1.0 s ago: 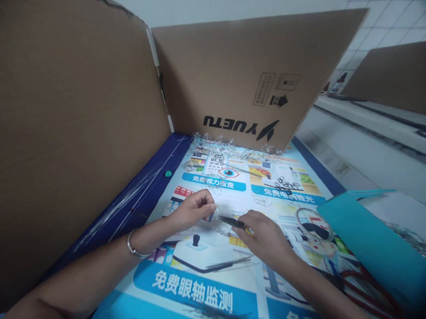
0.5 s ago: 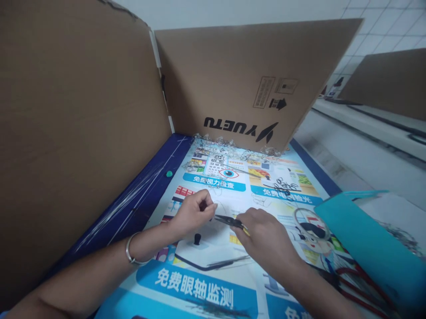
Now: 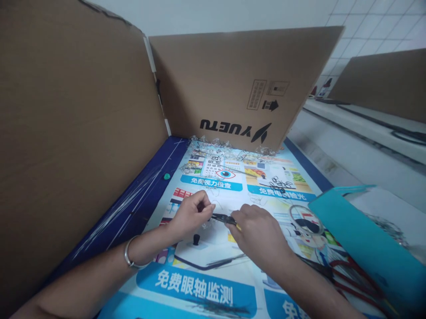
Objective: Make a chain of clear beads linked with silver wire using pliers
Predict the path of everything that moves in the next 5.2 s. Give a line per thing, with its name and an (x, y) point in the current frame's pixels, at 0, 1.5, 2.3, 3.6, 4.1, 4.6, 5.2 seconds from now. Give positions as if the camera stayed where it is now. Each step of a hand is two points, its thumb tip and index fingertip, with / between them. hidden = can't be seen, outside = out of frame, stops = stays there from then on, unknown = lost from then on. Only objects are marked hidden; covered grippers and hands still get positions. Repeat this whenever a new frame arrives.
clear bead and silver wire chain: (208, 223) (210, 225) (211, 225) (219, 227) (218, 233) (215, 226) (214, 225)
left hand: (212, 205)/(206, 210) (215, 212)/(214, 218) (216, 213)/(214, 219) (215, 209)/(212, 214) (215, 210)/(210, 214) stops

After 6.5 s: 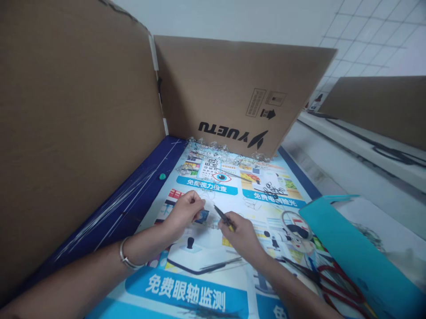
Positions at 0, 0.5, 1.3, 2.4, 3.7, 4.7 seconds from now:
clear bead and silver wire chain: (211, 225) (215, 235) (209, 235) (217, 246) (215, 247) (213, 249)
left hand: (206, 200)/(199, 207) (211, 206)/(209, 213) (204, 198)/(201, 205) (213, 210)/(208, 219) (213, 211)/(212, 216) (212, 210)/(212, 219)
right hand: (223, 223)/(222, 225) (224, 220)/(224, 224) (219, 234)/(217, 223) (221, 226)/(223, 222) stops

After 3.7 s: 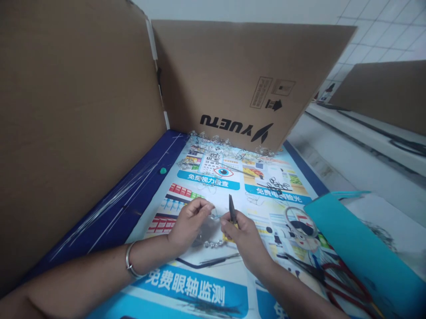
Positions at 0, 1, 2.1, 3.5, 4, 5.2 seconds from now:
clear bead and silver wire chain: (214, 243) (212, 244) (209, 220) stops
right hand: (223, 220)/(224, 223) (221, 223)/(222, 226) (225, 223)/(224, 223) (230, 224)/(230, 222) (229, 226)/(229, 223) (229, 226)/(233, 229)

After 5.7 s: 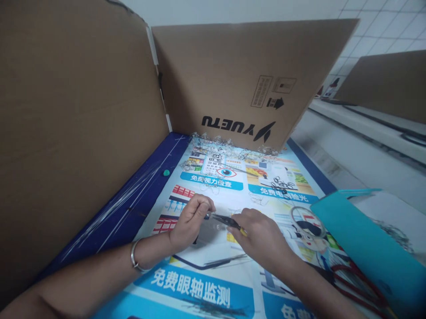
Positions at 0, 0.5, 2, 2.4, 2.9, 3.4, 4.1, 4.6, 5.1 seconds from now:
yellow-handled pliers: (233, 223) (233, 222) (259, 218) (263, 224) (253, 227) stops
clear bead and silver wire chain: (217, 226) (216, 226) (216, 222) (213, 228) (212, 233) (212, 234) stops
right hand: (233, 227)/(235, 228) (234, 227)/(235, 227) (261, 222)/(264, 222) (266, 229)/(268, 228) (251, 230)/(259, 231) (254, 231)/(262, 232) (251, 228)/(260, 232) (251, 229)/(261, 233) (247, 228)/(256, 229)

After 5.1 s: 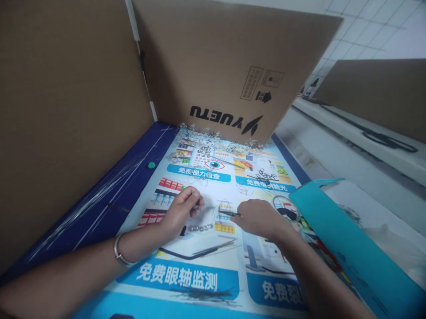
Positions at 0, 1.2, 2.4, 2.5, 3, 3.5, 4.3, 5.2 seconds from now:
yellow-handled pliers: (237, 214) (229, 202) (227, 201) (227, 200) (228, 201) (223, 205) (224, 208) (223, 218)
clear bead and silver wire chain: (200, 228) (200, 228) (198, 226) (199, 225) (199, 223) (203, 220) (204, 216) (205, 223)
left hand: (201, 193)/(199, 201) (200, 192)/(199, 200) (200, 193)/(200, 196) (201, 194)/(203, 193) (203, 197)/(203, 203) (204, 194)/(204, 200) (210, 196)/(210, 202) (218, 211)/(212, 223)
right hand: (234, 217)/(242, 217) (227, 204)/(232, 207) (224, 203)/(228, 204) (224, 203)/(229, 204) (224, 205)/(229, 206) (223, 207)/(225, 204) (225, 213)/(228, 212) (219, 223)/(222, 222)

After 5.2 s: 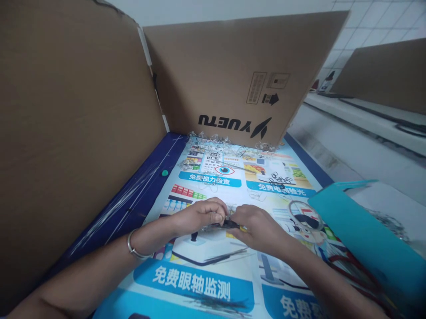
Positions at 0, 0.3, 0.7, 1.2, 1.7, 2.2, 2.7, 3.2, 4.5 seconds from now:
left hand: (226, 216)/(222, 228) (225, 220)/(220, 231) (223, 217)/(217, 229) (221, 216)/(215, 227) (220, 208)/(218, 217) (219, 207)/(217, 215) (220, 207)/(218, 216) (217, 203)/(213, 212) (220, 213)/(218, 221)
right hand: (229, 229)/(233, 228) (228, 230)/(233, 229) (228, 229)/(233, 227) (229, 229)/(232, 226) (235, 225)/(237, 223) (237, 222)/(240, 220) (238, 220)/(241, 222) (237, 220)/(239, 220) (232, 225)/(238, 226)

